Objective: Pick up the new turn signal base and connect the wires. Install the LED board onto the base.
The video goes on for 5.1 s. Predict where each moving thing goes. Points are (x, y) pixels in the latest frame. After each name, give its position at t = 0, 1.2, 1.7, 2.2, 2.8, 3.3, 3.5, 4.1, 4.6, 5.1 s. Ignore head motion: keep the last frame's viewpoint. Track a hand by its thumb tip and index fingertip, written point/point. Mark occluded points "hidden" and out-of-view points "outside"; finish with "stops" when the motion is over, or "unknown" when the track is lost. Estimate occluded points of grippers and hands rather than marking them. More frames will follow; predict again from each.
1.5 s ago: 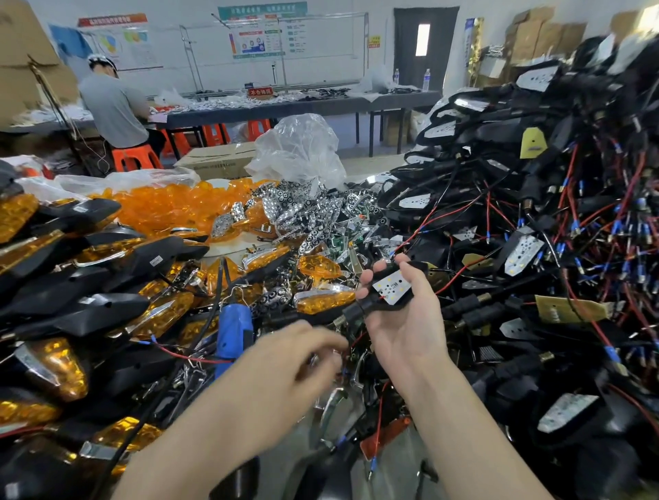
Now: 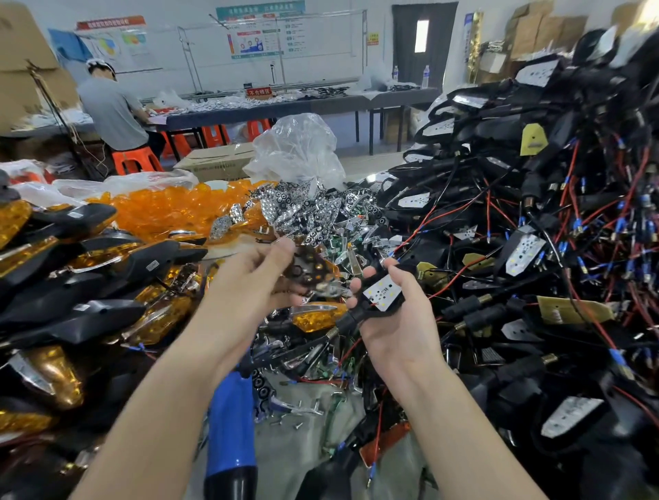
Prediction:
chrome LED reflector plate: (307, 268) (307, 293) (305, 283) (335, 272) (346, 269) (370, 275) (376, 276) (384, 284) (376, 286) (374, 288)
left hand: (292, 242)/(298, 260) (304, 261)/(331, 267) (302, 255)/(323, 258) (349, 295)/(353, 254) (361, 287)/(365, 268) (385, 297)/(364, 250) (390, 292)/(371, 258) (366, 291)/(377, 260) (361, 300)/(354, 291) (357, 299)/(349, 289)
right hand: (381, 266)/(378, 261) (380, 264)/(364, 265) (384, 262)/(370, 263) (382, 265)/(369, 257) (375, 264)/(380, 252) (379, 268)/(383, 257) (384, 264)/(379, 261) (406, 256)/(379, 253) (393, 256)/(372, 259) (393, 256)/(370, 260)

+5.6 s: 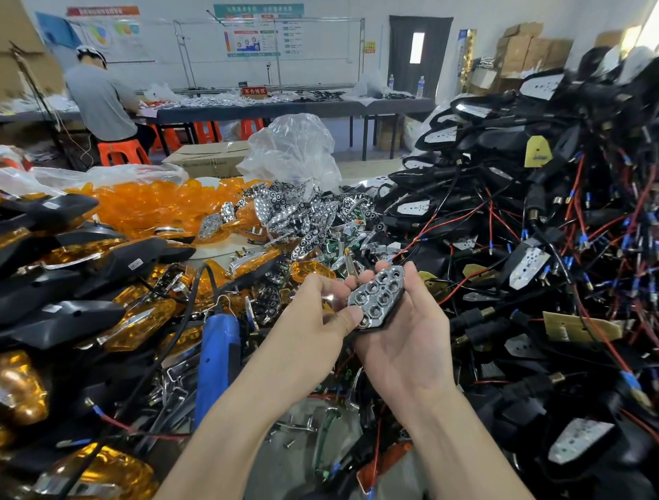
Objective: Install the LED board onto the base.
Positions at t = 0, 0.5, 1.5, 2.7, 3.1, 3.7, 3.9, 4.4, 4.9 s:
black turn signal base with white LED board and wires: (379, 305) (384, 305) (402, 297) (413, 290) (436, 287) (420, 289) stops
chrome LED reflector plate: (377, 297) (382, 299) (407, 291) (422, 282) (447, 279) (428, 282) (427, 282) (429, 282) (423, 282)
left hand: (355, 304)/(349, 296) (365, 304)/(355, 294) (341, 352)/(342, 375) (327, 334)/(345, 361) (283, 353)/(301, 374) (345, 348)/(357, 372) (347, 348)/(356, 374) (357, 339)/(369, 372) (350, 337)/(364, 369)
right hand: (403, 261)/(375, 265) (402, 263)/(380, 267) (430, 258)/(412, 259) (422, 249)/(421, 250) (451, 247)/(449, 249) (425, 253)/(436, 247) (425, 252)/(433, 246) (430, 251)/(436, 246) (442, 244)/(422, 249)

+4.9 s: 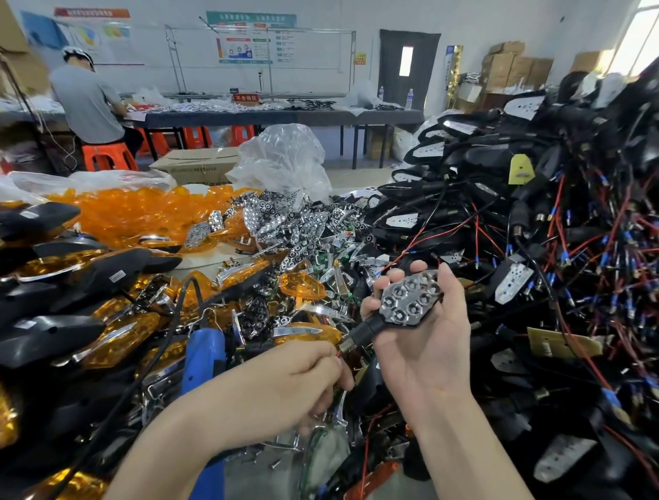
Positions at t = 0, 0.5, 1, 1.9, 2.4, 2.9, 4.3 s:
black turn signal base with white LED board and wires: (405, 306) (379, 313) (379, 316) (377, 311) (372, 314) (367, 316) (359, 324)
chrome LED reflector plate: (411, 299) (378, 308) (378, 311) (369, 305) (357, 307) (352, 309) (346, 318)
left hand: (338, 354)/(352, 387) (357, 316)/(363, 326) (347, 315)/(359, 324) (379, 329)/(372, 277) (370, 324)/(361, 285) (366, 325)/(349, 288) (361, 338)/(336, 308)
right hand: (430, 261)/(410, 265) (404, 273)/(378, 278) (402, 276)/(382, 280) (399, 277)/(363, 272) (388, 279)/(346, 273) (385, 281)/(345, 278) (373, 288)/(331, 289)

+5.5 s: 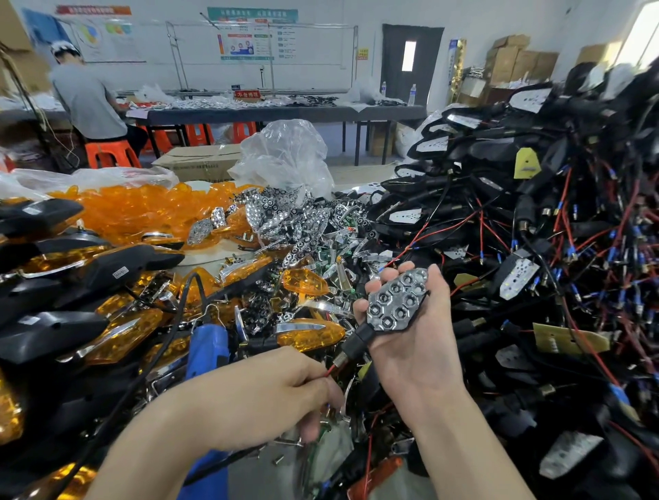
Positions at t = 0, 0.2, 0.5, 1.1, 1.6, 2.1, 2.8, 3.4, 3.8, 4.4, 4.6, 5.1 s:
black turn signal base with white LED board and wires: (392, 308) (393, 308) (392, 308) (390, 308) (390, 308) (384, 312) (367, 314) (366, 314) (357, 302) (363, 312) (362, 316) (378, 319)
chrome LED reflector plate: (397, 300) (398, 299) (396, 301) (393, 302) (393, 301) (389, 305) (370, 307) (368, 307) (357, 295) (364, 306) (362, 310) (382, 311)
left hand: (341, 380)/(348, 410) (343, 377)/(350, 405) (341, 375)/(351, 400) (342, 377)/(336, 405) (338, 378)/(328, 407) (337, 379)/(332, 407) (356, 303)/(360, 296) (358, 313)/(362, 308) (361, 301)/(371, 275) (368, 315)/(380, 282) (368, 319)/(378, 297) (253, 293)/(259, 282)
right hand: (424, 262)/(398, 267) (423, 261)/(399, 267) (421, 262)/(396, 270) (424, 261)/(393, 268) (425, 261)/(397, 268) (382, 275)/(390, 271) (351, 277)/(348, 278) (363, 271)/(353, 272) (361, 276)/(339, 273) (394, 275)/(381, 260) (388, 277)/(362, 275) (382, 278)/(379, 281)

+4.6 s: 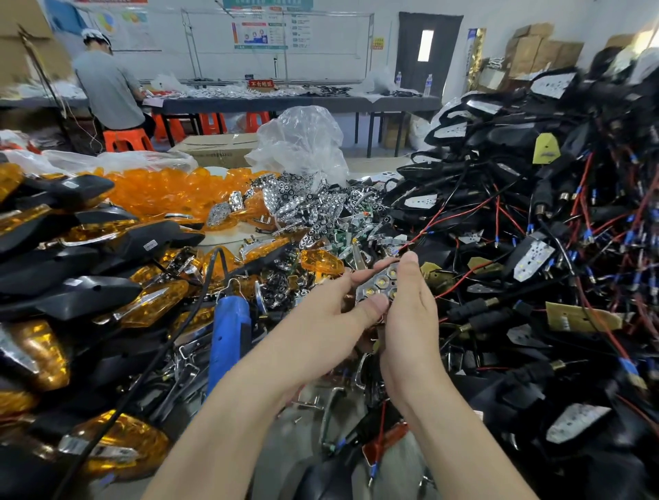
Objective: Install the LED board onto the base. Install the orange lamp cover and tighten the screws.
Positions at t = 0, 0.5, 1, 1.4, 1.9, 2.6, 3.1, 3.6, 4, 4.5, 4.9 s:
black turn signal base with white LED board and wires: (378, 290) (393, 295) (390, 294) (372, 296) (371, 306) (397, 283) (399, 277) (396, 280) (395, 279) (378, 281) (374, 266)
chrome LED reflector plate: (379, 285) (397, 287) (395, 286) (375, 289) (375, 295) (393, 274) (394, 270) (399, 254) hidden hidden hidden
orange lamp cover: (321, 263) (321, 263) (323, 263) (327, 257) (342, 271) (336, 276) (339, 275) (374, 266) (376, 266) (378, 273) (374, 264)
left hand: (385, 291)/(394, 272) (274, 266)/(279, 257) (312, 267)/(324, 258) (306, 250)/(327, 241) (350, 277)/(336, 270) (358, 300)/(349, 261) (366, 301)/(356, 259) (388, 298)/(399, 243) (391, 291)/(401, 238) (370, 280)/(380, 255) (369, 272)/(381, 238)
right hand: (405, 253)/(378, 254) (398, 256)/(395, 259) (383, 279)/(393, 255) (368, 259)/(369, 250) (348, 272)/(357, 260) (392, 253)/(395, 239) (397, 256)/(394, 236) (380, 250)/(380, 240) (387, 243)/(368, 237) (386, 248)/(364, 243) (399, 243)/(373, 238)

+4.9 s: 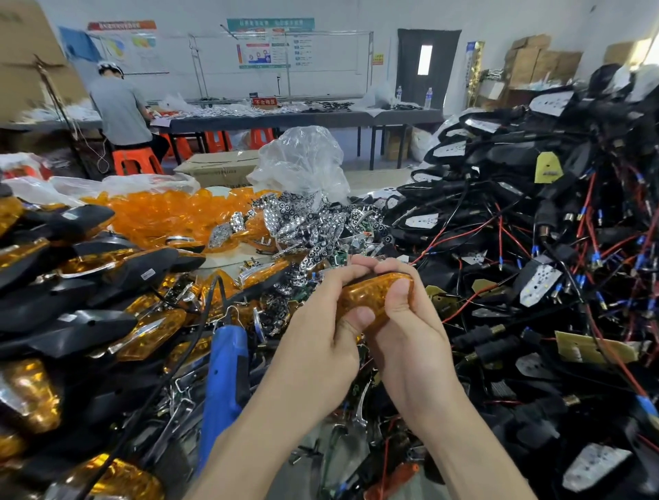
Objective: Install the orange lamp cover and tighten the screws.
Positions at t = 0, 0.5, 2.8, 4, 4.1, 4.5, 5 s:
black turn signal base with white LED board and wires: (373, 299) (388, 314) hidden (370, 309) (377, 309) (388, 302) (390, 316)
orange lamp cover: (373, 297) (382, 312) hidden (372, 296) (380, 294) (390, 289) (396, 304)
left hand: (368, 303)/(380, 270) (366, 297)/(393, 303) unknown
right hand: (398, 277)/(372, 270) (364, 286)/(369, 289) unknown

